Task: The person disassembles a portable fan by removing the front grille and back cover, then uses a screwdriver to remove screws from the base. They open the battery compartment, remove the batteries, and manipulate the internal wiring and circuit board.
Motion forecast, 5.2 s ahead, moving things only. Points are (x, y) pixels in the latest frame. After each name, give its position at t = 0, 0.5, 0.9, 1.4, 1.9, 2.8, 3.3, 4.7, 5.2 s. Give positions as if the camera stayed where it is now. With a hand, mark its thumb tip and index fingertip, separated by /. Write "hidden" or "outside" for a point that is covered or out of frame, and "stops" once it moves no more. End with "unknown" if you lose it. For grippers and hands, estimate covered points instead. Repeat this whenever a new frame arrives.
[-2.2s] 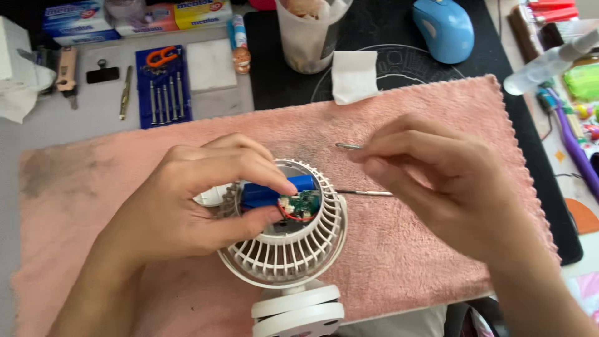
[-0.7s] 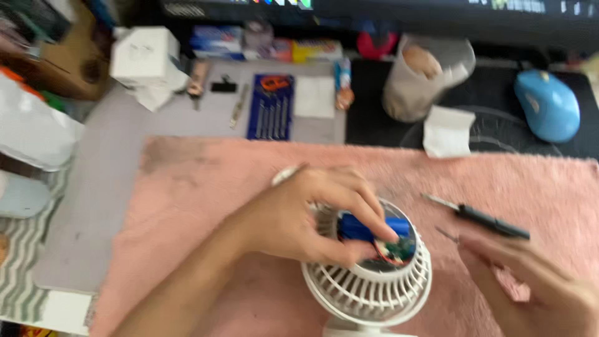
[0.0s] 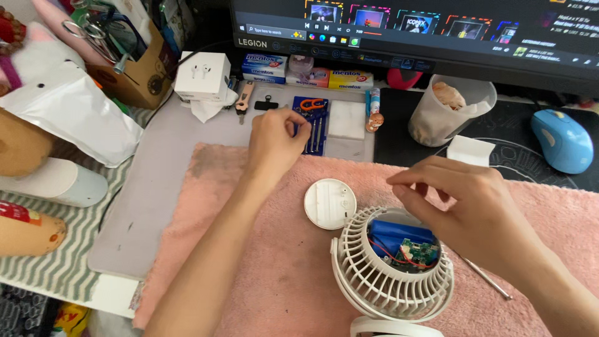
thin silver precision screwdriver: hidden hidden hidden hidden hidden (475, 305) (461, 309) (432, 315) (438, 309)
left hand: (306, 129)/(307, 135) (315, 128)/(292, 109) (315, 118)/(294, 110) (458, 199)/(458, 197) (425, 246)/(429, 247) (387, 246)/(425, 254) (392, 252)/(423, 251) (395, 253)/(427, 251) (396, 255)/(426, 250)
right hand: (401, 195)/(390, 194) (462, 248)/(446, 243) (503, 257)/(487, 251) (457, 247)/(461, 191) (498, 238)/(507, 221) (455, 294)/(443, 279) (437, 292)/(436, 269) (419, 294)/(429, 282) (421, 292)/(428, 279)

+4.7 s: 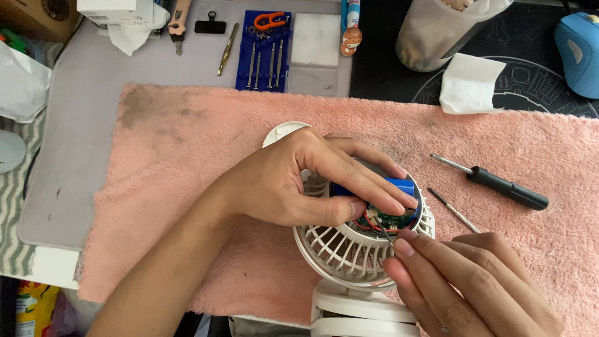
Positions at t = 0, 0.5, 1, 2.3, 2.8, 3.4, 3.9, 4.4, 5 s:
thin silver precision screwdriver: (408, 271) (415, 268) (420, 269) (516, 210) (495, 204) (500, 201) (421, 197) (409, 201) (398, 205)
blue battery pack with wired circuit board: (379, 191) (379, 191) (379, 191) (379, 191) (379, 191) (379, 191) (364, 211) (382, 219) (376, 216)
white portable fan: (362, 234) (362, 236) (361, 237) (369, 235) (374, 243) (365, 246) (357, 241) (358, 240) (362, 242)
left hand: (359, 215)/(399, 212) (360, 217)/(398, 211) (359, 214)/(400, 212) (334, 230)/(419, 226) (352, 257)/(436, 262) (320, 229)/(428, 216) (345, 237)/(318, 217) (351, 241)/(352, 207) (342, 243)/(319, 213)
right hand: (389, 259)/(401, 247) (391, 259)/(400, 244) (391, 257)/(400, 245) (531, 203)/(492, 208) (502, 191)/(473, 213) (526, 179)/(486, 219) (399, 221)/(372, 197) (398, 237)/(391, 219) (394, 247)/(393, 210)

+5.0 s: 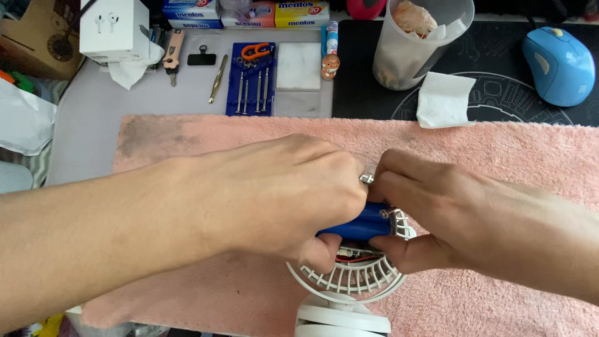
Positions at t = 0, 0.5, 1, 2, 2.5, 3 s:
thin silver precision screwdriver: (383, 212) (397, 205) (360, 195) (363, 205) (382, 177) (447, 137)
blue battery pack with wired circuit board: (360, 223) (357, 217) (348, 212) (350, 218) (362, 197) (396, 180)
white portable fan: (348, 248) (352, 245) (338, 238) (322, 232) (322, 236) (330, 236)
left hand: (329, 250)/(306, 222) (332, 241)/(338, 215) (322, 277)/(356, 177) (321, 275)/(352, 199) (318, 280)/(352, 202) (320, 276)/(369, 178)
right hand: (381, 252)/(379, 217) (385, 246)/(360, 206) (350, 233)/(344, 217) (366, 251)/(372, 229) (382, 233)/(372, 203) (419, 196)/(407, 180)

